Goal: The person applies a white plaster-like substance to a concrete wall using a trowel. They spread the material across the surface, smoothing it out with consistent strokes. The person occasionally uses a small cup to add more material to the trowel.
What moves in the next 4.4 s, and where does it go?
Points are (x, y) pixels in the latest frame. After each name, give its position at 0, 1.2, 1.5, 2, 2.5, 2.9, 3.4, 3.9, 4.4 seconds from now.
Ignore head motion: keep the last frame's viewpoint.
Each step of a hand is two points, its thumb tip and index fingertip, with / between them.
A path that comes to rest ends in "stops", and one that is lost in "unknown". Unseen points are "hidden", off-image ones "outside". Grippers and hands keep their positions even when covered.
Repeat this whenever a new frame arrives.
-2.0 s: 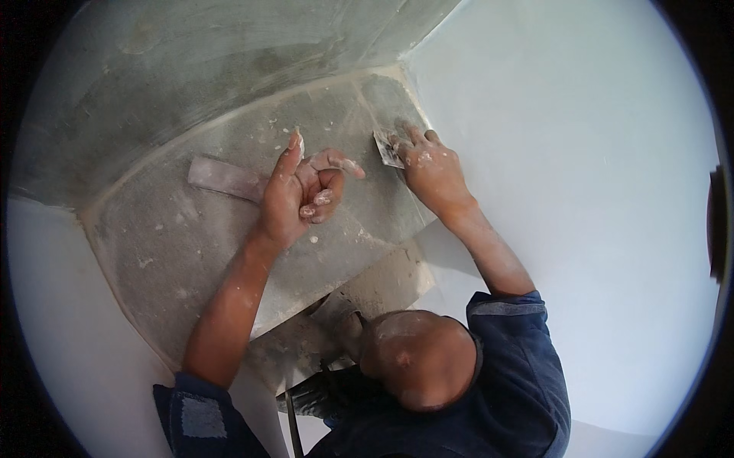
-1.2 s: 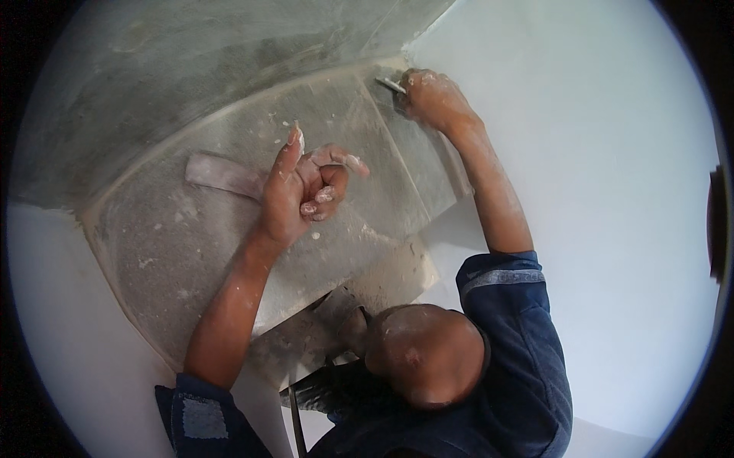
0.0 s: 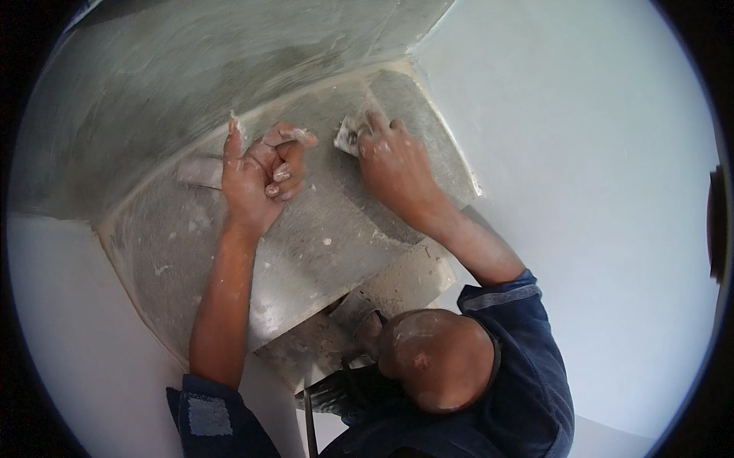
flat metal scraper blade: (349, 136) (379, 81) (375, 70) (412, 175) (382, 87) (384, 91) (387, 95) (387, 98) (391, 103)
left hand: (226, 125)/(307, 137) (249, 123)/(320, 149) (240, 129)/(318, 151) (235, 131)/(310, 153) stops
right hand: (369, 153)/(370, 148) (389, 100)/(400, 94) (392, 79)/(397, 73) (431, 179)/(427, 168) (386, 86)/(395, 89) (379, 78)/(383, 78) (381, 78)/(386, 75) (382, 83)/(387, 83) (388, 87)/(390, 83)

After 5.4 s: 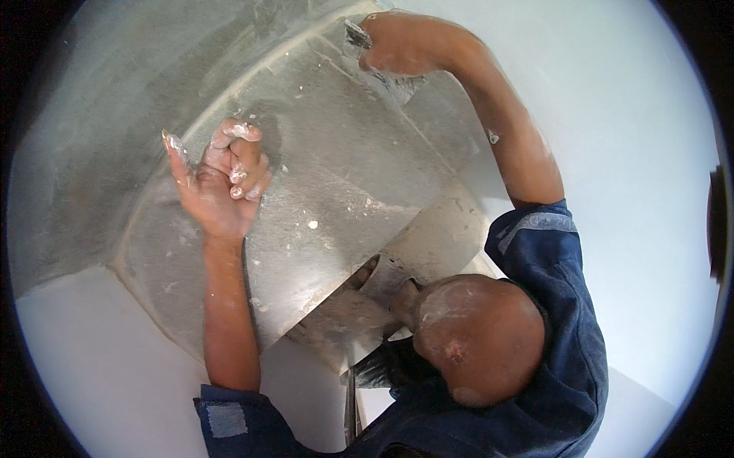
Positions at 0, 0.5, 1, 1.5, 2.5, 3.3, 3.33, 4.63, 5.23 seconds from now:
flat metal scraper blade: (369, 60) (383, 58) (332, 15) (315, 36) (317, 44) (351, 65) (351, 61) (370, 205) (394, 179)
left hand: (168, 142)/(247, 131) (168, 141)/(248, 127) (170, 142)/(253, 130) (171, 139)/(258, 131) (179, 135)/(264, 130) (179, 134)/(265, 130) (178, 135)/(263, 131) (165, 145)/(247, 134) (164, 148)/(243, 135)
right hand: (372, 51)/(376, 46) (394, 74)/(407, 64) (360, 16)/(365, 20) (336, 50)/(345, 42) (340, 39)/(344, 37) (351, 75)/(357, 55) (347, 77)/(351, 55) (373, 223)/(358, 165) (399, 184)/(389, 137)

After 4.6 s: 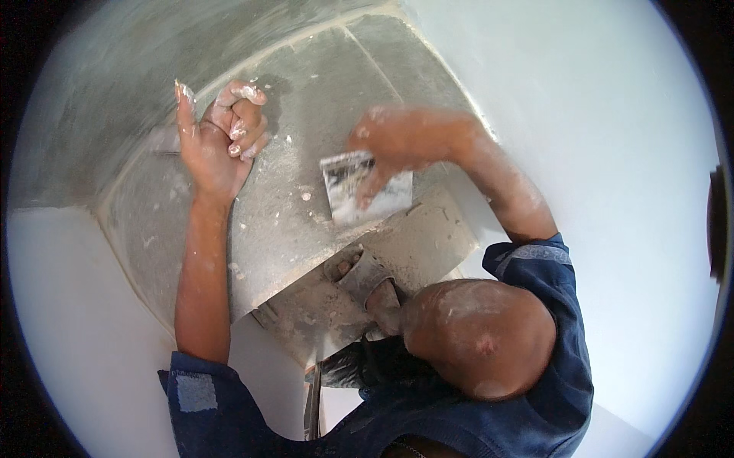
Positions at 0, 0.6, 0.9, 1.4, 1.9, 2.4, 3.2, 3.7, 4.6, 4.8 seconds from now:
flat metal scraper blade: (362, 187) (388, 166) (404, 153) (403, 117) (405, 124) (421, 140) (437, 90) (445, 103) (454, 125) (454, 127)
left hand: (176, 93)/(257, 96) (175, 94)/(253, 96) (171, 93)/(255, 94) (172, 93)/(251, 90) (169, 90)/(248, 88) (172, 94)/(249, 89) (176, 94)/(249, 92) (181, 90)/(249, 94) (197, 76)/(262, 90) (196, 84)/(258, 95)
right hand: (363, 204)/(355, 149) (393, 171)/(388, 126) (405, 158)/(402, 120) (404, 145)/(398, 99) (403, 154)/(397, 113) (419, 140)/(417, 100) (425, 116)/(434, 79) (449, 118)/(449, 85) (462, 136)/(448, 109) (459, 144)/(446, 120)

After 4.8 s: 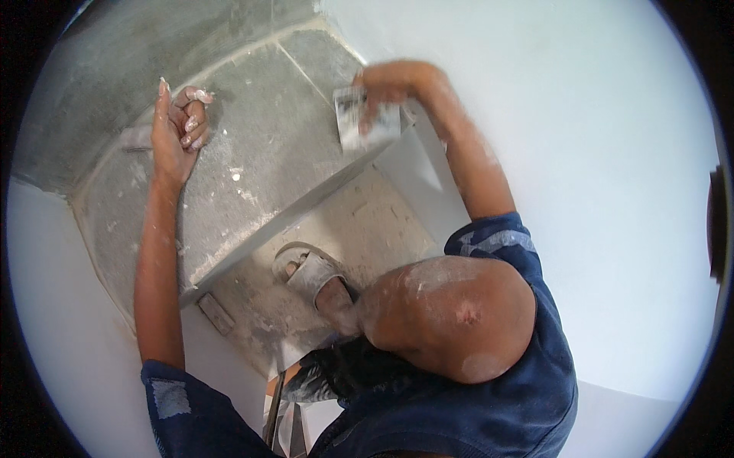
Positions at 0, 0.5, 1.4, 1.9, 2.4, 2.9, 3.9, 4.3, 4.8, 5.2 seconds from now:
flat metal scraper blade: (366, 118) (320, 88) (291, 70) (303, 54) (280, 67) (253, 81) (249, 53) (228, 73) (228, 97) (219, 92)
left hand: (166, 89)/(207, 100) (154, 89)/(200, 94) (149, 99)/(193, 120) (137, 111)/(184, 143) (141, 109)/(184, 140) (141, 105)/(186, 136) (88, 144)/(152, 146) (89, 146)/(142, 145) (88, 145)/(130, 136) (91, 145)/(127, 135)
right hand: (371, 130)/(361, 115) (318, 98)/(320, 74) (301, 35)/(321, 36) (306, 25)/(324, 22) (282, 31)/(299, 31) (267, 44)/(282, 41) (248, 48)/(249, 34) (226, 81)/(224, 70) (226, 96)/(225, 87) (218, 94)/(225, 86)

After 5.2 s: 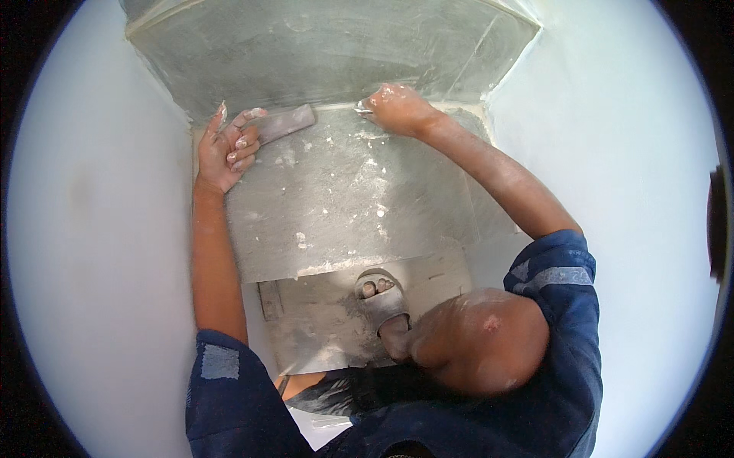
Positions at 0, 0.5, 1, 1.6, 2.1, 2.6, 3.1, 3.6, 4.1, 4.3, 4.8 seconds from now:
flat metal scraper blade: (365, 110) (363, 135) (373, 132) (379, 133) (388, 140) (380, 134) (368, 129) (385, 114) (415, 94) (409, 99) (404, 103)
left hand: (220, 106)/(263, 113) (228, 102)/(266, 113) (230, 101)/(268, 112) (233, 101)/(268, 113) (239, 100)/(273, 113) (223, 111)/(262, 119) (214, 114)/(253, 120) (257, 140)/(255, 165) (249, 180)/(243, 197) (255, 186)/(250, 195) (256, 186)/(251, 196)
right hand: (365, 112)/(371, 105) (367, 140)/(371, 129) (376, 133)/(386, 119) (387, 141)/(389, 128) (402, 143)/(396, 137) (391, 130)/(383, 122) (384, 132)/(377, 130) (392, 123)/(390, 115) (413, 103)/(418, 95) (411, 105)/(417, 96) (398, 110)/(407, 99)

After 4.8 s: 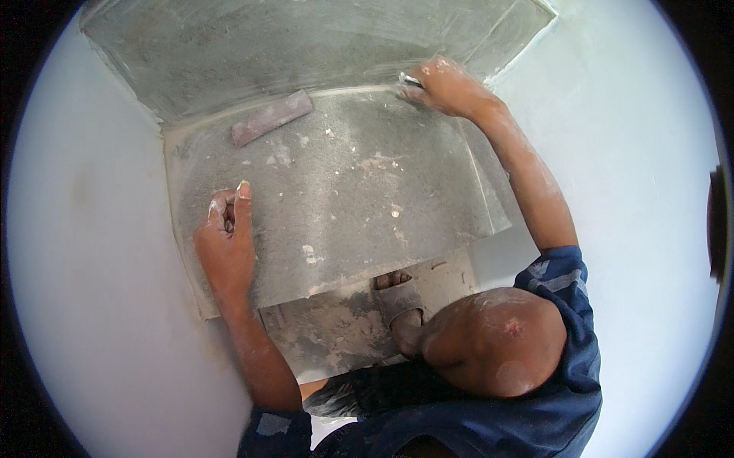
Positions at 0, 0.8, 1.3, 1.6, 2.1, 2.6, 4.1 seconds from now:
flat metal scraper blade: (409, 85) (378, 99) (416, 108) (406, 131) (399, 145) (409, 128) (467, 141)
right hand: (404, 93)/(412, 81) (376, 117)/(381, 103) (392, 115)/(414, 92) (384, 134)/(405, 98) (378, 137)/(395, 100) (382, 130)/(402, 103) (449, 126)/(466, 127)

